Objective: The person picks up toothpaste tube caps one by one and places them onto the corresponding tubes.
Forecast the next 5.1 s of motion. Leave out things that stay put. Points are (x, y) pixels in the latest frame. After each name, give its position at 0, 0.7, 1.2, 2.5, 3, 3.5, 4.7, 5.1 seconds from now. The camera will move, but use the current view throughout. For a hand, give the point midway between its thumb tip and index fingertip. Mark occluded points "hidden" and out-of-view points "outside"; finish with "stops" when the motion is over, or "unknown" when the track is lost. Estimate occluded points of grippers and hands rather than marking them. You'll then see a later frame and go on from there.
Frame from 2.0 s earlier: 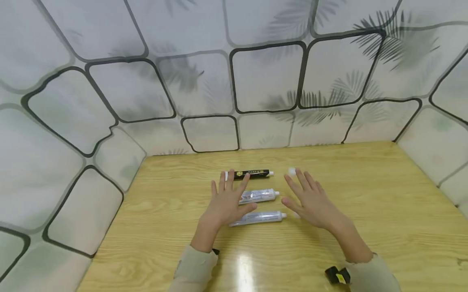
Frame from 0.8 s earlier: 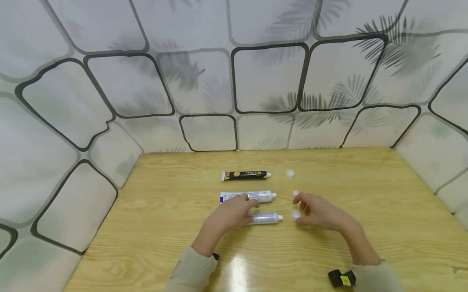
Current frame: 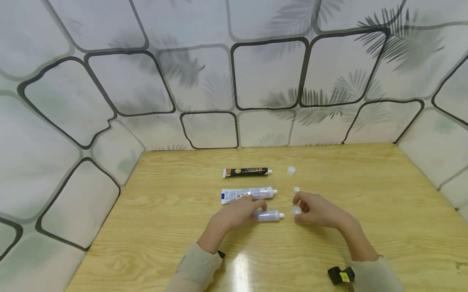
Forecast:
pale silver-lavender toothpaste tube: (258, 216) (256, 215) (257, 211) (256, 211) (253, 205) (249, 203) (244, 198) (245, 199)
large white toothpaste cap: (296, 211) (296, 210) (296, 210) (296, 208) (296, 208) (295, 207) (292, 190) (290, 189)
left hand: (262, 215) (260, 219) (261, 215) (268, 202) (264, 195) (259, 197) (252, 194) (253, 195)
right hand: (293, 212) (293, 211) (293, 211) (294, 210) (294, 209) (292, 209) (289, 192) (288, 191)

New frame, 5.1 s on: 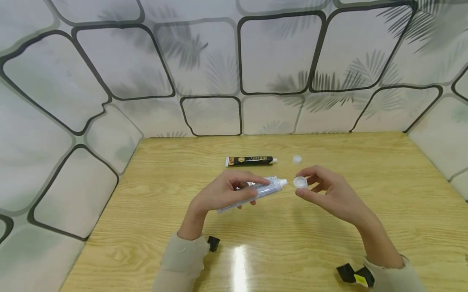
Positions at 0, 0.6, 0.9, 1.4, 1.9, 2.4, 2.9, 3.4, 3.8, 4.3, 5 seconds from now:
pale silver-lavender toothpaste tube: (254, 194) (258, 195) (259, 195) (259, 196) (263, 197) (264, 196) (262, 195) stops
large white toothpaste cap: (301, 182) (300, 185) (299, 186) (297, 187) (296, 188) (295, 189) (293, 188) stops
left hand: (261, 189) (264, 192) (265, 193) (266, 193) stops
right hand: (298, 185) (295, 186) (297, 187) (293, 190) (293, 192) (294, 191) (291, 189) stops

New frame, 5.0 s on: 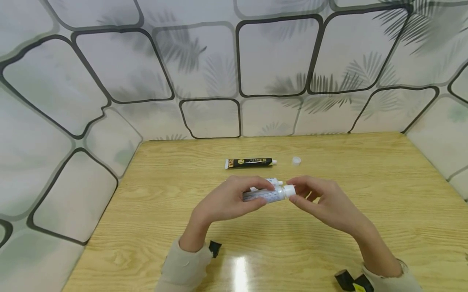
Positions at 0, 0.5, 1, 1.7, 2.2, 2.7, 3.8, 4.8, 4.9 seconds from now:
pale silver-lavender toothpaste tube: (259, 196) (259, 196) (260, 197) (265, 201) (268, 204) (268, 206) (260, 196) stops
large white toothpaste cap: (290, 191) (289, 189) (291, 192) (298, 198) (302, 202) (302, 205) (291, 191) stops
left hand: (269, 196) (269, 196) (271, 197) (277, 203) (280, 206) (280, 208) (271, 196) stops
right hand: (289, 192) (289, 190) (290, 187) (293, 183) (293, 182) (293, 183) (298, 181) (291, 188) (292, 187)

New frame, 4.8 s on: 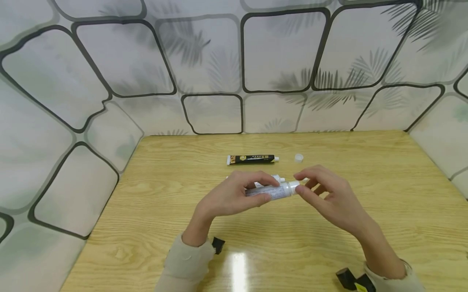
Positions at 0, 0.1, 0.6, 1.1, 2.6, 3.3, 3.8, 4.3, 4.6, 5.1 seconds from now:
pale silver-lavender toothpaste tube: (263, 193) (263, 193) (266, 196) (270, 201) (263, 194) stops
large white toothpaste cap: (294, 187) (294, 188) (298, 193) (303, 199) (296, 190) stops
left hand: (274, 192) (275, 193) (278, 197) (283, 203) (274, 195) stops

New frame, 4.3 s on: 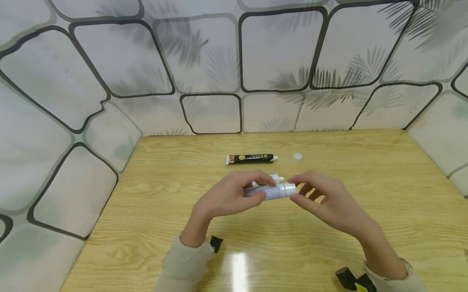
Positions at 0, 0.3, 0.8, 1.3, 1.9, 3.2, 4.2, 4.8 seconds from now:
pale silver-lavender toothpaste tube: (261, 191) (261, 191) (262, 192) (263, 193) (262, 191) (277, 195) (264, 192) (266, 188)
large white toothpaste cap: (290, 189) (291, 189) (291, 190) (293, 191) (291, 188) hidden hidden (302, 181)
left hand: (269, 190) (269, 191) (271, 192) (272, 193) (270, 190) (280, 195) (271, 189) (258, 188)
right hand: (290, 191) (290, 190) (292, 189) (295, 191) (287, 188) (293, 186) (288, 182) (300, 176)

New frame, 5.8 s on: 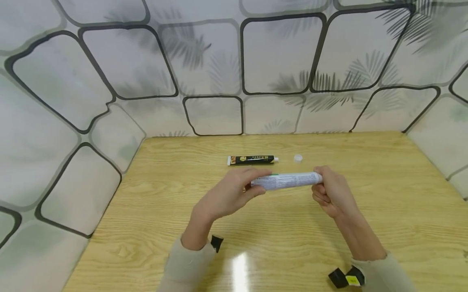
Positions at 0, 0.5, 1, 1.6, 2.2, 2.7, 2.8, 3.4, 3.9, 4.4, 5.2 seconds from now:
pale silver-lavender toothpaste tube: (282, 182) (274, 176) (272, 186) (266, 199) (265, 203) stops
large white toothpaste cap: (320, 178) (311, 173) (306, 185) (296, 198) (294, 201) stops
left hand: (268, 183) (255, 176) (254, 186) (250, 199) (250, 202) (250, 202) (250, 201) (249, 200) (249, 195) (255, 180) (263, 181)
right hand: (313, 172) (305, 172) (304, 187) (294, 199) (291, 202) (291, 203) (291, 203) (293, 202) (298, 198) (308, 184) (302, 180)

